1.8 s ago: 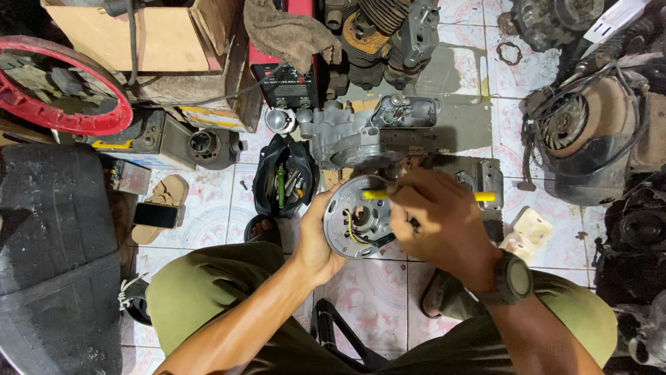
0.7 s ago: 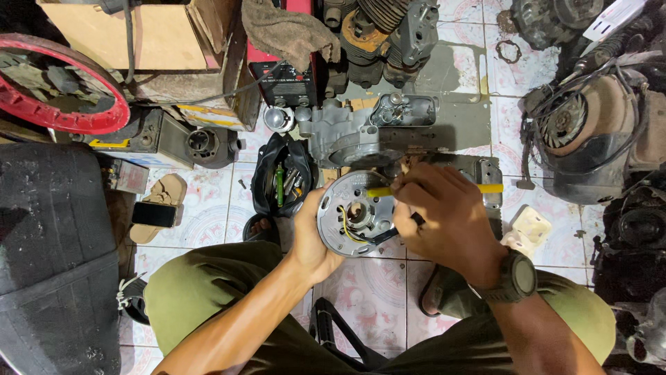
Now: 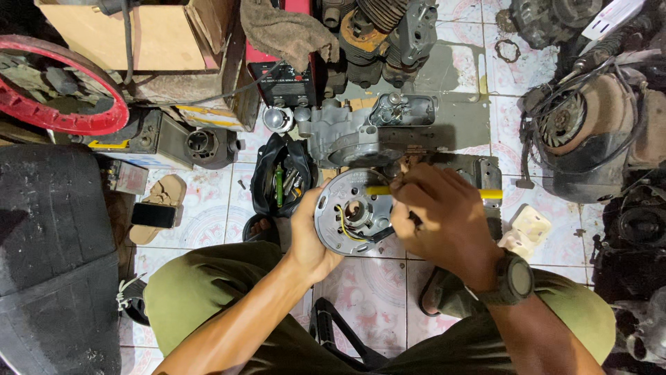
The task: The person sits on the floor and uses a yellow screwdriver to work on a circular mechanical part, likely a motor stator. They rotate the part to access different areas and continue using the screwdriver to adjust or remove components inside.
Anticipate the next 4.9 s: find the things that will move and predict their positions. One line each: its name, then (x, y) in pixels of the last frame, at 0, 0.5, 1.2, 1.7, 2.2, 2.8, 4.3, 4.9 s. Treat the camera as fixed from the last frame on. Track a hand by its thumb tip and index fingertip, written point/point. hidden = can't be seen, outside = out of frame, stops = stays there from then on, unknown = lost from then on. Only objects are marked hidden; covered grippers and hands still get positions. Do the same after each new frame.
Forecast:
round metal stator plate with wires: (354, 213) (360, 215) (363, 219) (362, 219) (363, 216) (362, 216) (365, 220) (370, 223)
yellow-handled wire brush: (433, 193) (422, 199) (421, 206) (430, 201) (421, 212) (429, 205) (413, 211) (423, 196)
left hand: (327, 181)/(354, 189) (337, 189)/(361, 199) (342, 195)/(366, 203) (342, 197)/(367, 204) (340, 194)/(364, 201) (340, 193)/(362, 203) (348, 192)/(368, 203) (353, 197)/(376, 207)
right hand: (397, 195)/(399, 210) (383, 205)/(395, 221) (385, 206)/(387, 211) (390, 205)/(393, 213) (386, 212)/(388, 216) (397, 201)/(394, 208) (376, 216)/(381, 223) (384, 212)/(387, 217)

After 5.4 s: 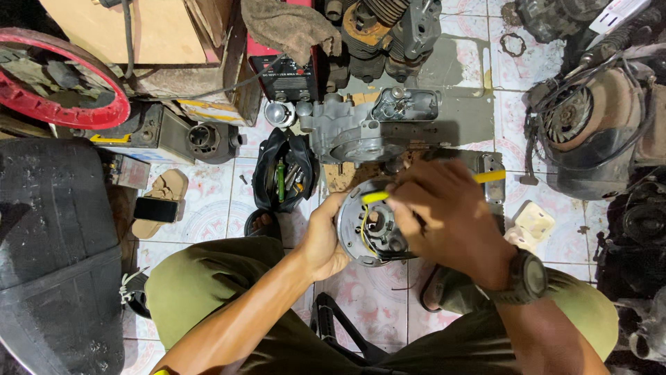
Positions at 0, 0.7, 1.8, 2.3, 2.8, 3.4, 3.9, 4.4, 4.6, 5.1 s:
round metal stator plate with wires: (373, 221) (372, 221) (371, 220) (369, 216) (367, 211) (364, 215) (360, 208) (368, 206) (362, 220) (324, 219)
yellow-handled wire brush: (432, 187) (436, 187) (429, 192) (426, 200) (421, 210) (413, 215) (417, 211) (453, 223) (479, 212) (423, 191)
left hand: (357, 199)/(376, 209) (357, 189)/(384, 206) (352, 197)/(373, 209) (347, 191)/(366, 200) (344, 188)/(369, 198) (341, 188)/(372, 195) (332, 183)/(366, 188) (333, 171)/(370, 184) (327, 197)/(366, 200) (295, 184)/(344, 186)
right hand: (393, 200)/(397, 211) (395, 199)/(403, 209) (386, 206)/(396, 216) (384, 202)/(393, 211) (391, 204)/(398, 215) (384, 209)/(392, 221) (393, 209)/(398, 213) (428, 211)/(441, 233) (458, 219)/(449, 221) (385, 206)/(377, 199)

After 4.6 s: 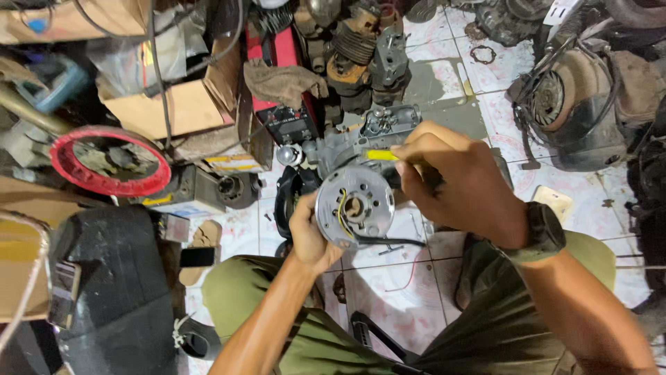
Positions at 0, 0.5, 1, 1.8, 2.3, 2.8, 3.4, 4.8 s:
round metal stator plate with wires: (354, 206) (322, 210) (339, 218) (336, 258) (336, 315) (339, 320) (337, 339) (342, 242)
yellow-handled wire brush: (416, 160) (383, 162) (372, 171) (387, 226) (387, 288) (380, 307) (386, 307) (372, 175)
left hand: (321, 192)/(354, 190) (294, 185)/(333, 182) (313, 200)/(333, 202) (307, 238)/(334, 238) (309, 289)/(331, 297) (311, 291)/(333, 302) (305, 304)/(338, 301) (313, 227)/(341, 222)
right hand: (403, 169)/(398, 173) (356, 178)/(350, 176) (353, 188)/(349, 200) (360, 254)/(350, 256) (360, 318)/(352, 324) (352, 340)/(341, 341) (352, 344)/(351, 344) (348, 213)/(349, 214)

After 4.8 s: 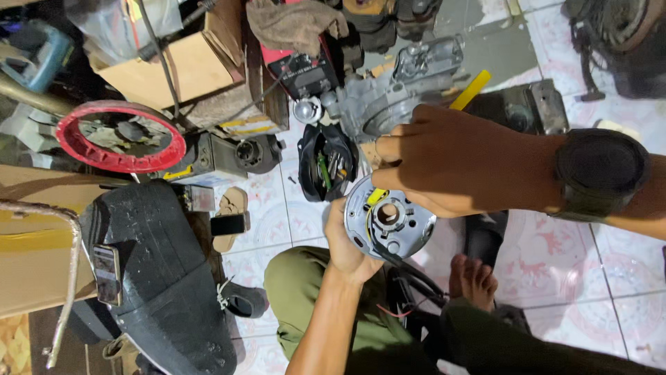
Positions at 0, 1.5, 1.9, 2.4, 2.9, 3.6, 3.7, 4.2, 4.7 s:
round metal stator plate with wires: (388, 216) (429, 264) (411, 281) (429, 277) (416, 278) (395, 272) (392, 272) (398, 279) (399, 281)
yellow-handled wire brush: (429, 139) (523, 262) (485, 254) (522, 283) (512, 259) (458, 241) (445, 250) (456, 244) (448, 259)
left hand: (353, 201)/(385, 193) (402, 242)/(448, 245) (385, 262)/(430, 262) (399, 258)/(446, 258) (386, 249)/(424, 252) (367, 248)/(390, 254) (365, 253)/(387, 256) (367, 253)/(398, 252) (371, 252)/(405, 251)
right hand: (400, 187)/(401, 188) (460, 281)/(451, 266) (434, 278)/(431, 266) (463, 302)/(461, 290) (463, 274)/(462, 275) (427, 258)/(428, 264) (417, 266)/(418, 274) (426, 258)/(423, 267) (419, 277)/(414, 285)

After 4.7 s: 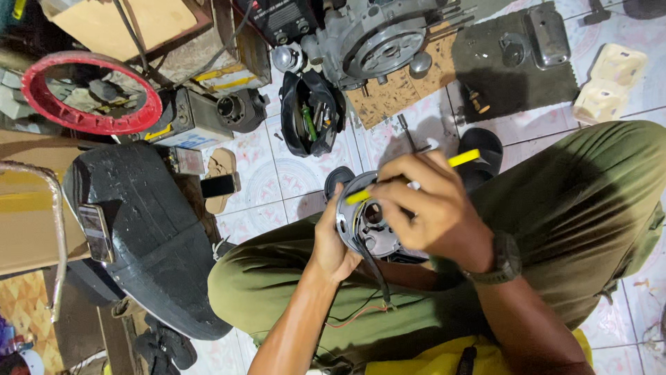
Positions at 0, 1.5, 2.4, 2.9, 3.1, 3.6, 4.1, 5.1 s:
left hand: (341, 186)/(379, 186) (338, 192)/(374, 198) (339, 193)/(367, 198) (339, 186)/(371, 193) (340, 188)/(372, 192) (340, 190)/(379, 192) (344, 190)/(371, 196) (344, 190)/(373, 192)
right hand: (382, 198)/(377, 207) (377, 201)/(372, 212) (375, 203)/(368, 213) (379, 190)/(374, 201) (374, 199)/(370, 215) (386, 188)/(373, 189) (379, 199)/(366, 203) (379, 192)/(371, 198)

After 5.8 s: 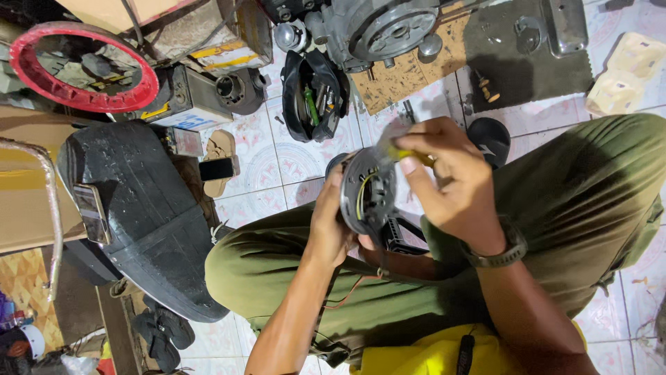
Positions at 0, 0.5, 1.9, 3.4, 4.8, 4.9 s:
round metal stator plate with wires: (368, 192) (352, 172) (396, 157) (360, 192) (373, 196) (370, 195)
yellow-handled wire brush: (416, 156) (406, 166) (449, 157) (418, 186) (417, 180) (404, 177)
left hand: (340, 179)/(364, 162) (388, 205)/(309, 157) (342, 181)/(349, 133) (314, 204)/(349, 153) (325, 207)/(364, 158) (322, 208)/(362, 159)
right hand: (410, 167)/(399, 149) (393, 180)/(386, 169) (452, 155)/(448, 131) (430, 211)/(428, 203) (401, 192)/(404, 200) (403, 194)/(410, 205)

